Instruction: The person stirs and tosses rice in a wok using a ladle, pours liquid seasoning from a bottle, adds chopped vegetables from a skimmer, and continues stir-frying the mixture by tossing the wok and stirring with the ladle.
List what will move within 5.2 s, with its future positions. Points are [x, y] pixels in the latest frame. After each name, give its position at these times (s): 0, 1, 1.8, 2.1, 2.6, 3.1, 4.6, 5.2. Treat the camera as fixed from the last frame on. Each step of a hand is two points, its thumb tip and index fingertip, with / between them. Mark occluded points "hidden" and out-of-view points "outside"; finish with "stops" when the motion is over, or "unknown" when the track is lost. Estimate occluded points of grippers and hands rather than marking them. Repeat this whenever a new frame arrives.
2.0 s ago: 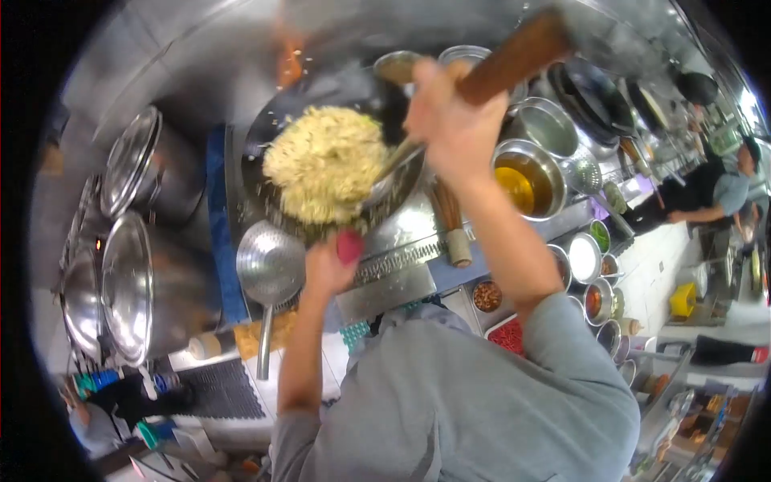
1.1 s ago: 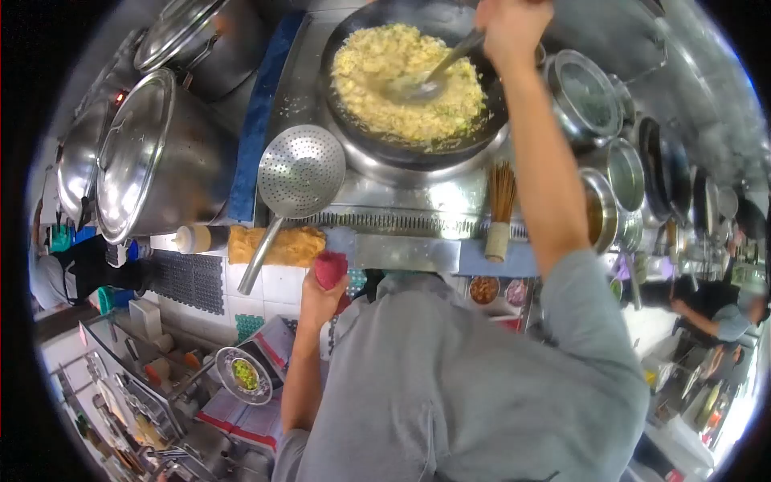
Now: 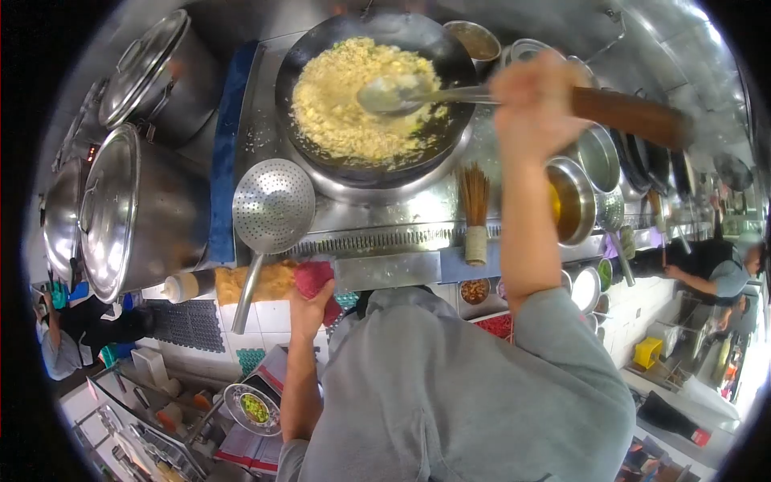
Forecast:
black wok: [375, 96] [375, 96] [370, 149] [370, 139] [376, 145] [380, 122] [372, 89] [372, 89]
steel ladle with wooden handle: [476, 95] [438, 17] [536, 142] [489, 143] [549, 195] [468, 177] [423, 170] [423, 170]
red cloth: [314, 282] [340, 235] [381, 285] [383, 261] [364, 268] [372, 225] [309, 281] [319, 281]
yellow fried rice: [365, 101] [367, 100] [395, 116] [394, 110] [404, 116] [387, 139] [365, 95] [365, 95]
left hand: [333, 281]/[328, 273] [356, 236]/[342, 220] [387, 274]/[381, 250] [393, 263]/[388, 244] [387, 266]/[380, 242] [385, 244]/[374, 217] [322, 279]/[314, 269] [335, 280]/[328, 273]
right hand: [515, 51]/[511, 75] outside [591, 74]/[589, 122] [545, 102]/[538, 143] [634, 157]/[609, 200] [525, 149]/[521, 177] [381, 87]/[377, 91] [526, 310]/[393, 278]

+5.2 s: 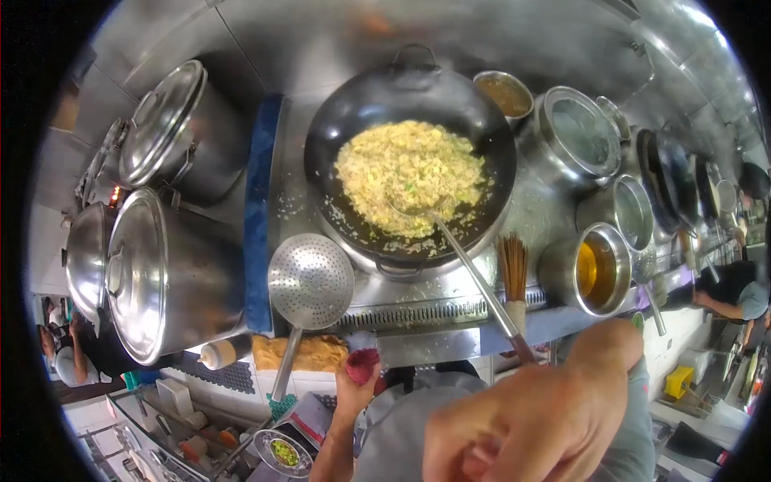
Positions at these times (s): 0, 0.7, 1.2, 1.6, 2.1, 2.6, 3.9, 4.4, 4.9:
black wok: [410, 165] [410, 165] [410, 165] [408, 166] [418, 212] [431, 205] [426, 190] [434, 251] [464, 269]
steel ladle with wooden handle: [470, 268] [472, 268] [477, 221] [437, 244] [534, 310] [514, 269] [504, 304] [523, 299] [538, 298]
red cloth: [363, 366] [378, 391] [381, 383] [378, 260] [410, 322] [401, 318] [433, 284] [433, 373] [425, 364]
yellow fried rice: [408, 176] [409, 181] [407, 175] [407, 176] [407, 234] [416, 193] [417, 192] [413, 172] [425, 193]
left hand: [378, 366]/[371, 358] [387, 390]/[388, 388] [387, 378]/[393, 372] [378, 242]/[393, 248] [410, 308]/[410, 309] [408, 315]/[406, 311] [434, 294]/[427, 279] [438, 370]/[430, 354] [447, 374]/[438, 348]
right hand: outside [484, 306]/[474, 297] [486, 273]/[496, 248] [482, 279]/[474, 251] [583, 335]/[567, 312] [541, 303]/[530, 277] [542, 326]/[533, 298] [550, 324]/[539, 300] [567, 311]/[553, 291]

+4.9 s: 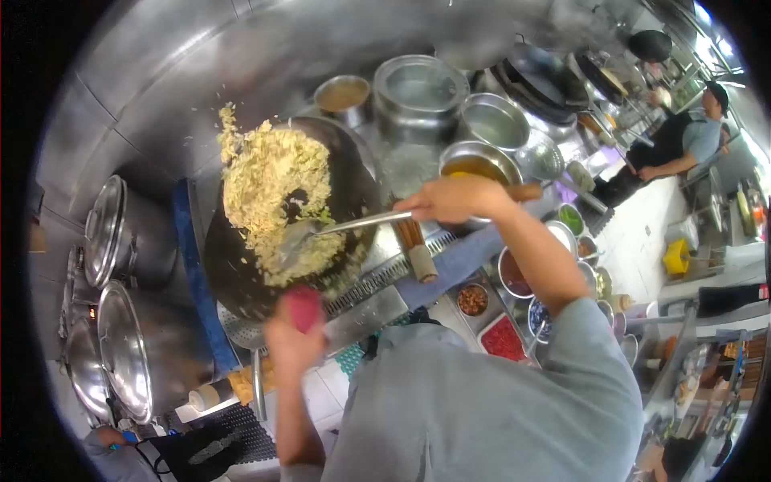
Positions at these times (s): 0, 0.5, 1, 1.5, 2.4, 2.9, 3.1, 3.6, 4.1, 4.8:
black wok: [292, 221] [286, 202] [269, 192] [260, 189] [277, 205] [286, 198] [290, 217] [282, 190] [292, 226] [287, 205]
steel ladle with wooden handle: [379, 219] [351, 202] [347, 168] [318, 219] [382, 229] [354, 208] [390, 219] [369, 248] [368, 227] [349, 213]
red cloth: [302, 307] [307, 276] [299, 250] [318, 345] [296, 279] [320, 286] [313, 323] [304, 274] [334, 333] [325, 296]
yellow fried rice: [277, 193] [286, 209] [280, 195] [278, 195] [289, 230] [272, 195] [268, 186] [277, 195] [263, 178] [281, 188]
left hand: [326, 312]/[308, 291] [319, 287]/[302, 274] [309, 254]/[295, 242] [327, 339]/[322, 332] [314, 286]/[295, 272] [325, 296]/[311, 281] [329, 321]/[314, 301] [312, 283]/[298, 266] [339, 329]/[320, 316] [329, 298]/[316, 284]
right hand: [406, 216]/[390, 208] [388, 212]/[375, 202] [392, 202]/[366, 200] [332, 221]/[321, 227] [429, 234]/[407, 219] [391, 224]/[377, 212] [412, 217]/[395, 209] [421, 265]/[403, 247] [402, 239]/[387, 225] [391, 229]/[377, 212]

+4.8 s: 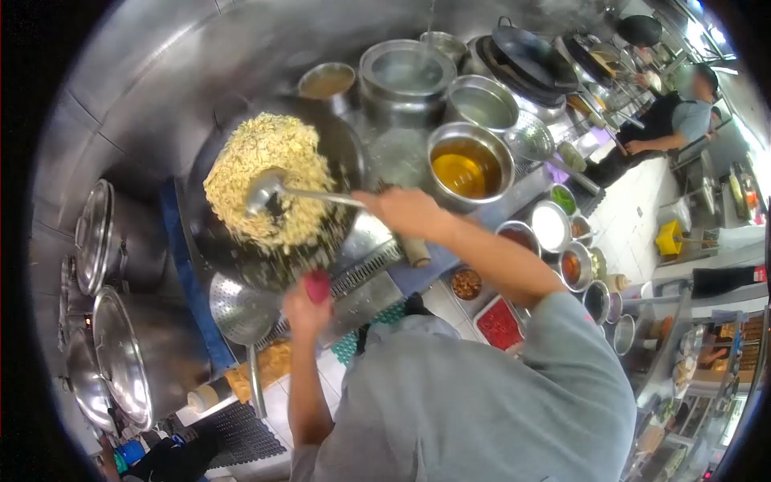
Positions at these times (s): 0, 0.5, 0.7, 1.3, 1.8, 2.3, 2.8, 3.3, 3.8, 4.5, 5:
black wok: [275, 195] [268, 198] [271, 196] [280, 209] [268, 176] stops
steel ladle with wooden handle: [337, 199] [372, 215] [340, 197] [362, 207] [348, 194] [339, 198] [339, 198] [339, 198] [336, 196] [312, 187] [314, 211]
red cloth: [317, 286] [294, 268] [322, 288] [282, 291] [297, 243] [321, 300] [303, 315] [294, 323] [318, 339] [345, 340] [313, 346]
yellow fried rice: [267, 178] [272, 211] [256, 168] [255, 184] [269, 196] [268, 185] stops
left hand: [321, 287]/[307, 273] [307, 275]/[289, 267] [328, 292]/[312, 284] [308, 295]/[293, 283] [304, 253]/[290, 240] [329, 312]/[299, 286] [287, 323]/[292, 305] [287, 313]/[283, 295] [332, 338]/[323, 327] [351, 336]/[350, 330] [318, 341]/[316, 328]
right hand: [381, 212]/[366, 196] [419, 203]/[397, 195] [383, 207]/[371, 196] [397, 198]/[375, 189] [401, 231]/[384, 207] [323, 309]/[319, 289] [311, 309]/[307, 288] [315, 339]/[303, 331] [362, 217]/[361, 193] [323, 202]/[322, 199] [321, 220]/[317, 224]

